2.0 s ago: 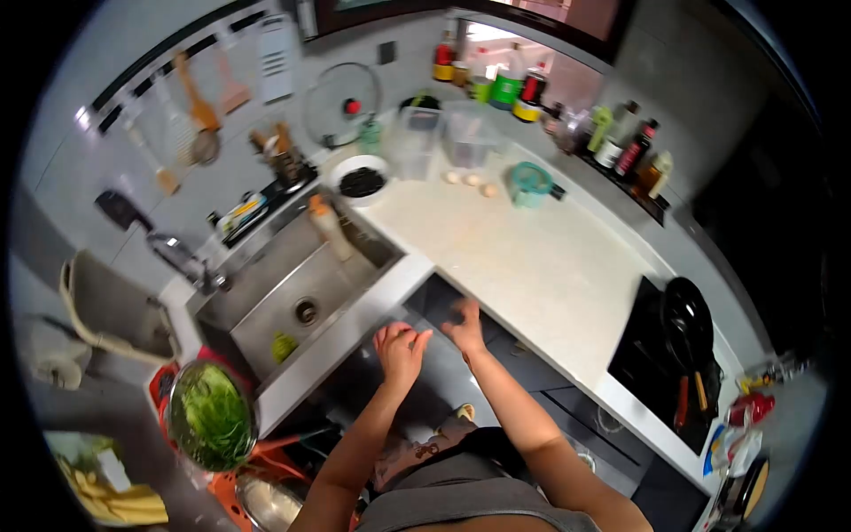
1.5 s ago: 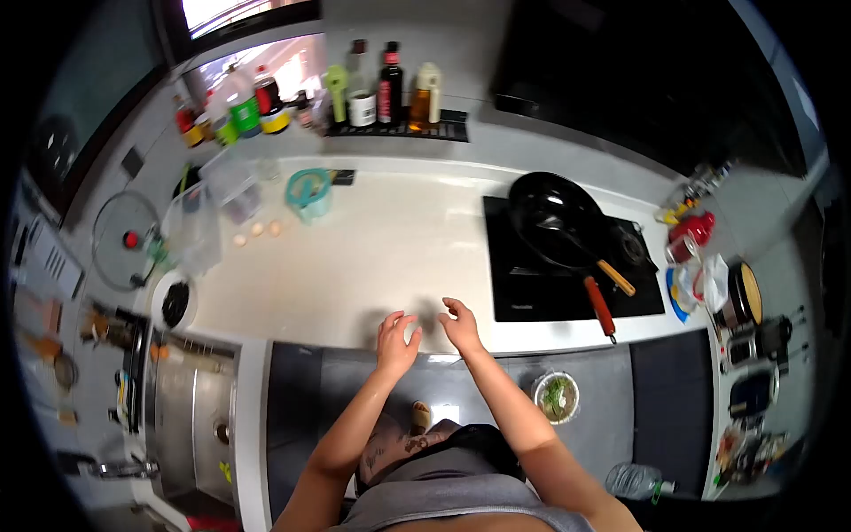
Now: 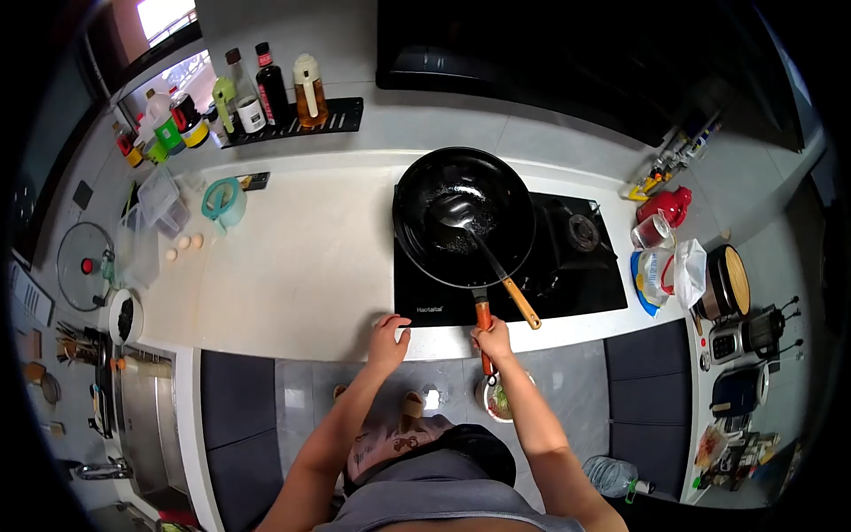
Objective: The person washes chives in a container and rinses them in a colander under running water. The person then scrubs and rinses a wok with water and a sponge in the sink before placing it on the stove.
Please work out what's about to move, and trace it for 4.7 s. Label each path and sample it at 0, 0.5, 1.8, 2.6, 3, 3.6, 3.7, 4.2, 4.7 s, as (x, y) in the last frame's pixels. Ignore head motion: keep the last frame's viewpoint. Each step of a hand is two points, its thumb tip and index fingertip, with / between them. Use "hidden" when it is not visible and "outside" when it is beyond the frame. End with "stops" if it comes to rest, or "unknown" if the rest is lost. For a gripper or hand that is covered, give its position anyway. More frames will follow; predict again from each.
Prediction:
black wok with red handle: (464, 218) (341, 229) (147, 427) (181, 442) (172, 453) stops
metal spatula with wooden handle: (491, 259) (377, 261) (145, 406) (171, 418) (173, 425) stops
metal colander of chives: outside outside outside outside outside outside outside (138, 401) (208, 243)
left hand: (408, 331)/(408, 323) (328, 353)/(325, 345) (156, 489)/(155, 487) (155, 481)/(152, 480) (146, 509)/(142, 507) outside outside (142, 447)/(142, 445) (165, 290)/(172, 290)
right hand: (474, 330)/(479, 326) (397, 346)/(399, 339) (163, 409)/(165, 403) (177, 404)/(177, 399) (162, 452)/(161, 445) (188, 526)/(185, 523) (179, 517)/(175, 511) (170, 392)/(170, 383) (244, 281)/(248, 272)

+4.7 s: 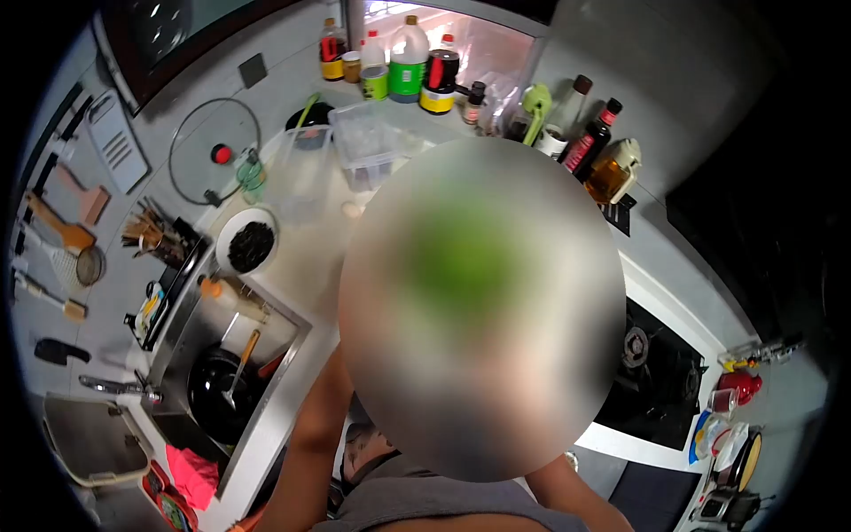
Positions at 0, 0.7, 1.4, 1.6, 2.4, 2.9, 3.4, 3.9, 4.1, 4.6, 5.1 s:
metal colander of chives: (461, 259) (527, 229) stops
green scouring sponge: (179, 510) (179, 510) (179, 510) (179, 510) (179, 510) (179, 510) (176, 495) (172, 487) (199, 450) (233, 318) (242, 298)
left hand: (370, 275)/(367, 271) (361, 302)/(361, 297) (169, 420)/(161, 413) (149, 394)/(141, 381) (155, 399)/(146, 390) (152, 398)/(144, 392) (166, 507)/(159, 505) (155, 504)/(156, 505) (170, 468)/(170, 468) (195, 329)/(204, 325) (207, 308)/(211, 300)
right hand: (484, 321)/(486, 311) (517, 257)/(506, 261) (237, 376)/(236, 370) (237, 401)/(235, 397) (238, 404)/(236, 400) (231, 409)/(228, 405) (197, 451)/(196, 449) (206, 445)/(207, 444) (213, 430)/(213, 429) (208, 287)/(212, 280) (203, 278)/(212, 280)

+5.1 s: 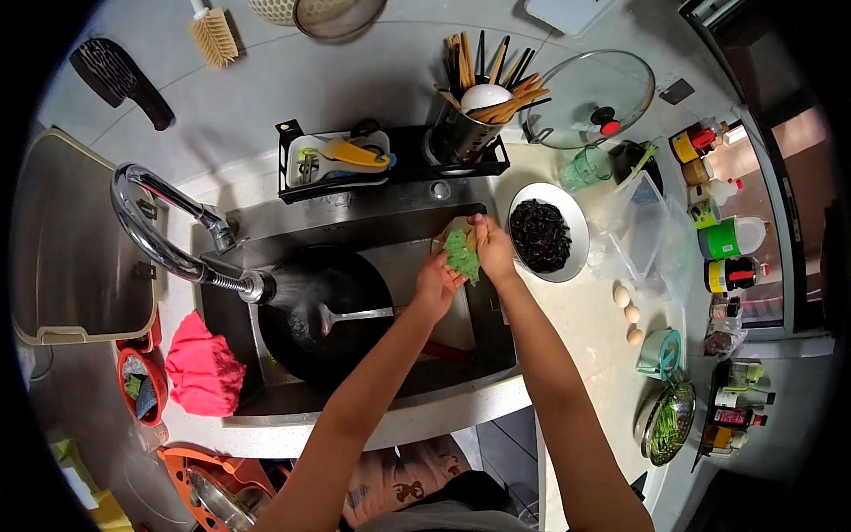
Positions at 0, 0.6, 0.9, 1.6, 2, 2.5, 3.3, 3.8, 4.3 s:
metal spatula with wooden handle: (371, 314) (380, 312) (373, 320) (397, 330) (393, 327) (385, 330) (374, 340) (378, 343) (388, 328)
green scouring sponge: (461, 255) (345, 323) (309, 314) (344, 281) (334, 278) (349, 295) (351, 311) (346, 300) hidden
left hand: (443, 251)/(457, 247) (327, 322)/(340, 318) (304, 310)/(306, 299) (352, 297)/(355, 285) (330, 294)/(332, 286) (360, 322)/(365, 300) (360, 331)/(365, 313) (347, 320)/(348, 310) (314, 306)/(308, 305)
right hand: (478, 218)/(474, 222) (406, 312)/(404, 300) (406, 341)/(411, 331) (427, 354)/(430, 342) (421, 348)/(430, 362) (411, 346)/(412, 355) (394, 354)/(399, 370) (397, 362)/(405, 380) (421, 362)/(428, 350)

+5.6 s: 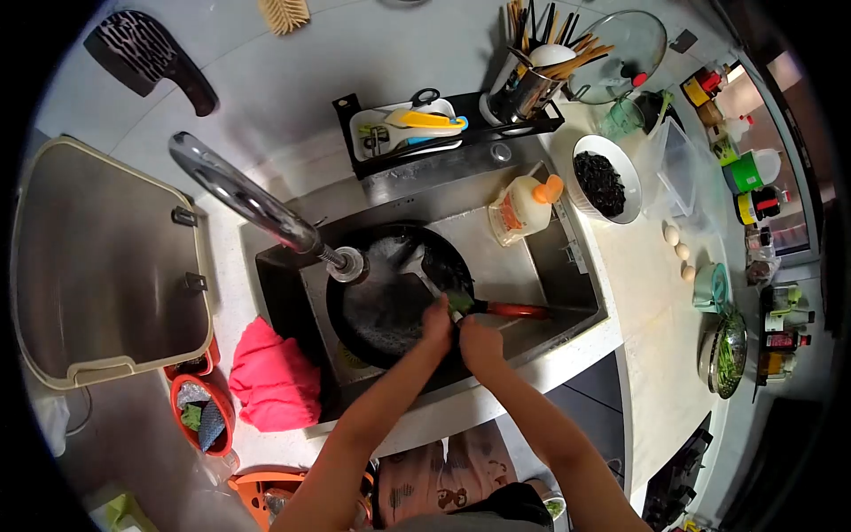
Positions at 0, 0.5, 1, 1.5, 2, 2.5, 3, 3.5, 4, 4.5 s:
metal spatula with wooden handle: (437, 291) (430, 294) (433, 309) (431, 304) (448, 321) (449, 318) (445, 295) (437, 319) (446, 273) (448, 325)
green scouring sponge: (457, 302) (451, 321) (394, 360) stops
left hand: (443, 293)/(453, 305) (440, 306)/(440, 311) (377, 273)/(359, 243) (395, 273)/(370, 239) (385, 265)/(356, 232) (407, 294)/(385, 260) (395, 288)/(370, 253) (389, 275)/(362, 241) (405, 307)/(391, 273) (397, 274)/(373, 241)
right hand: (464, 331)/(471, 330) (447, 343)/(457, 335) (441, 340)/(431, 336) (437, 327)/(429, 329) (469, 382)/(468, 354) (451, 355)/(456, 332) (458, 360)/(456, 331) (459, 380)/(454, 353) (448, 301)/(442, 299) (466, 354)/(460, 346)

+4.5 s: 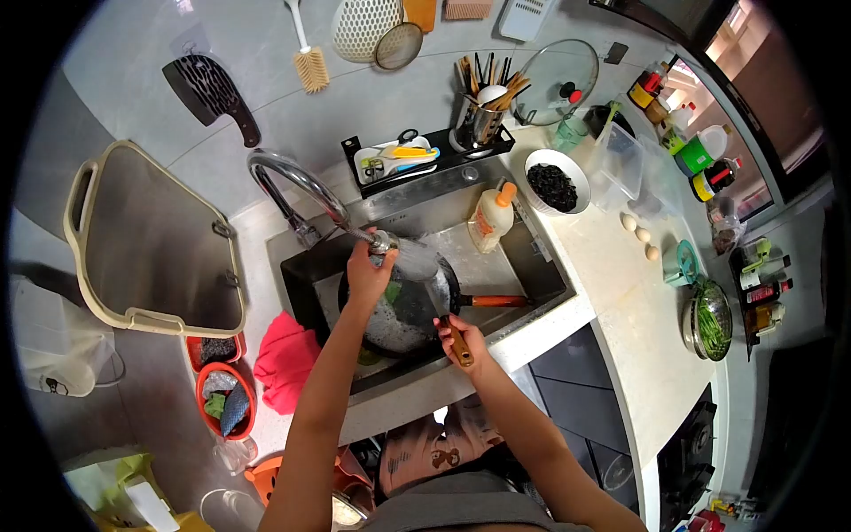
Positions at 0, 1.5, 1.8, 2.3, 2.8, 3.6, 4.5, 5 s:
metal spatula with wooden handle: (437, 303) (444, 311) (490, 296) (586, 243) (590, 236) stops
green scouring sponge: (392, 291) (392, 291) (400, 283) (408, 274) (414, 268) (419, 335) hidden hidden
left hand: (395, 253)/(377, 231) (390, 252)/(360, 231) (421, 280)/(391, 270) (487, 282)/(477, 271) (418, 294)/(415, 276) (416, 345)/(420, 337) (388, 278)/(383, 269) (456, 328)/(459, 326)
right hand: (452, 318)/(448, 314) (477, 351)/(463, 334) (525, 347)/(523, 322) (604, 289)/(607, 272) (515, 291)/(514, 278) (488, 305)/(491, 297) (489, 302)/(492, 296) (490, 297)/(493, 294)

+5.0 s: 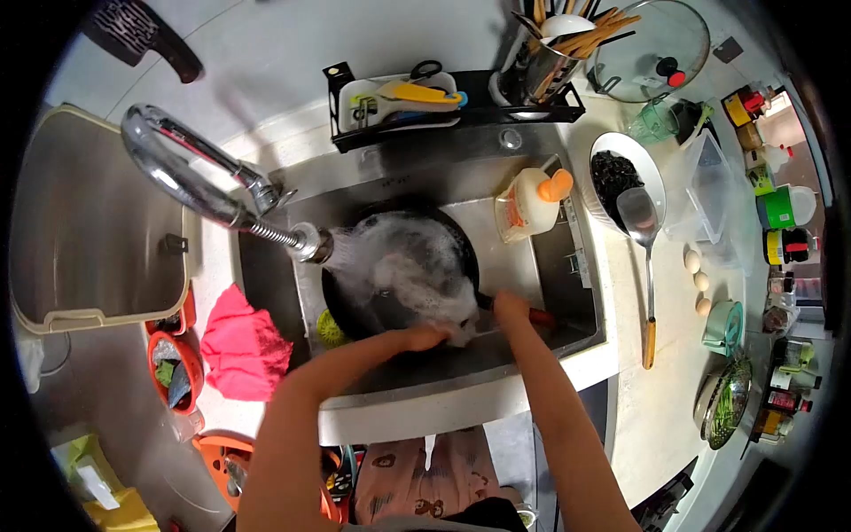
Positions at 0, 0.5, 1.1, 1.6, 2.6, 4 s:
left hand: (446, 335)/(453, 331) (402, 259)/(392, 243) (416, 285)/(413, 279) (406, 286)/(401, 274) (379, 297)/(382, 287) (378, 318)/(385, 307)
right hand: (500, 305)/(504, 301) (501, 307)/(504, 299) (499, 310)/(503, 305) (498, 307)/(502, 304) (440, 378)/(448, 383) (489, 319)/(494, 312)

